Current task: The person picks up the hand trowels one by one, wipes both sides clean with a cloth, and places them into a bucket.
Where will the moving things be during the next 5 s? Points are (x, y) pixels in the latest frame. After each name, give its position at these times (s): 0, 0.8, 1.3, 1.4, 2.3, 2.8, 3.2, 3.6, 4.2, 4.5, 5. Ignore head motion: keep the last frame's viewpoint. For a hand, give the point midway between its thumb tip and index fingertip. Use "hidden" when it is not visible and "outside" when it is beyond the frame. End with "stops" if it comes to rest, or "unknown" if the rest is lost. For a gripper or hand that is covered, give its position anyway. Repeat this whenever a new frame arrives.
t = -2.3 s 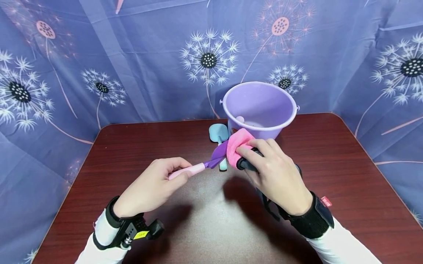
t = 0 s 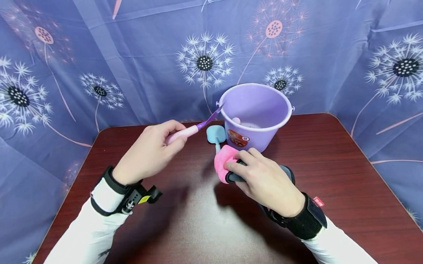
purple trowel with pink handle: (200, 126) (224, 102) (240, 103) (242, 103) hidden hidden hidden hidden hidden hidden hidden
left hand: (189, 137) (213, 109) (234, 103) (237, 103) (253, 117) (255, 122) (259, 125) (259, 123) (250, 104) (241, 88) (209, 95)

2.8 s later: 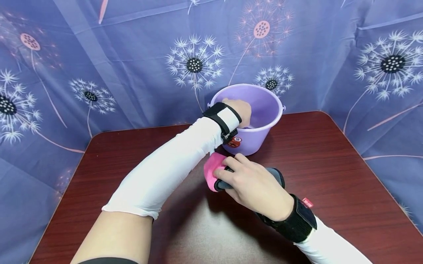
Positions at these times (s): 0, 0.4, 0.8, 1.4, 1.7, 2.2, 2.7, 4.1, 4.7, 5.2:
light blue trowel with pale handle: (206, 147) (206, 147) (206, 147) (206, 147) (206, 147) (206, 147) (206, 147) (203, 147) (187, 139) (168, 131)
pink cloth on dark holder: (215, 172) (215, 172) (215, 172) (214, 172) (216, 171) (221, 164) (225, 161) stops
left hand: (246, 123) (250, 125) (249, 124) (240, 105) (230, 89) (198, 96) (201, 135) (211, 157) (196, 147) (176, 143)
right hand: (224, 181) (223, 181) (223, 182) (222, 181) (222, 180) (228, 175) (232, 172) stops

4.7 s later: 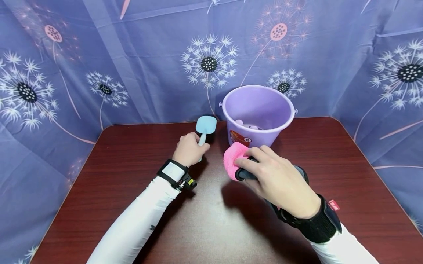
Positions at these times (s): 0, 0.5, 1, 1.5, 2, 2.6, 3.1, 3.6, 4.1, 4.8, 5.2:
light blue trowel with pale handle: (204, 136) (187, 127) (190, 132) (206, 145) (214, 155) (217, 161) (221, 158) (219, 157) (217, 156) (219, 158) (216, 160)
pink cloth on dark holder: (236, 161) (235, 160) (234, 158) (230, 156) (229, 157) (232, 152) (241, 145) (249, 138) (256, 135) (241, 149) (234, 154)
left hand: (206, 145) (187, 140) (185, 148) (197, 159) (208, 167) (211, 174) (211, 175) (209, 173) (208, 172) (212, 173) (213, 172)
right hand: (242, 172) (242, 172) (241, 170) (237, 168) (235, 167) (237, 158) (246, 150) (256, 144) (260, 141) (239, 158) (239, 164)

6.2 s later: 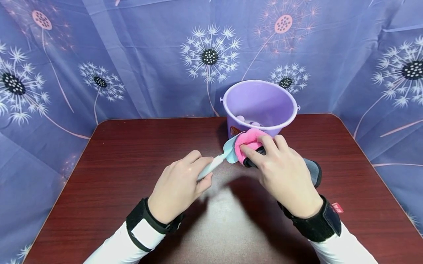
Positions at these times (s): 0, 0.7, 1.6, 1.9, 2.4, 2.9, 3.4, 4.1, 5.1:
pink cloth on dark holder: (249, 147) (260, 139) (242, 154) (239, 158) (237, 160) (245, 153) (256, 144) (258, 141) (239, 153)
right hand: (253, 153) (264, 147) (243, 161) (241, 165) (241, 168) (249, 161) (258, 152) (258, 149) (240, 165)

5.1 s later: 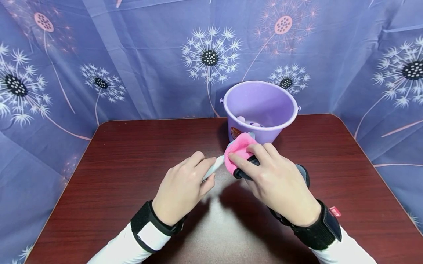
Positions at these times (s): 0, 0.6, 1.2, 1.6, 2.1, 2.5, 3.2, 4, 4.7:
light blue trowel with pale handle: (223, 158) (224, 156) (226, 155) (224, 153) (225, 153) (224, 152) (201, 133) (205, 137) (213, 157)
pink cloth on dark holder: (239, 153) (240, 153) (255, 144) (260, 139) (252, 146) (242, 155) (243, 151) (246, 149) (230, 162)
left hand: (214, 168) (214, 167) (213, 166) (212, 166) (212, 166) (212, 166) (197, 150) (197, 148) (203, 162)
right hand: (240, 166) (243, 164) (256, 149) (261, 146) (252, 154) (244, 163) (248, 160) (247, 158) (235, 170)

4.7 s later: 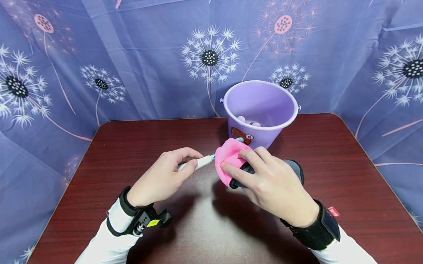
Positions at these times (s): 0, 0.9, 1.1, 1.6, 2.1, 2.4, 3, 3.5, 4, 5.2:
pink cloth on dark holder: (231, 162) (243, 148) (247, 146) (254, 141) (247, 148) (239, 153) (231, 160) (233, 158) (246, 147) (243, 149)
right hand: (235, 170) (246, 156) (251, 153) (254, 148) (247, 155) (240, 161) (234, 168) (238, 165) (248, 153) (242, 156)

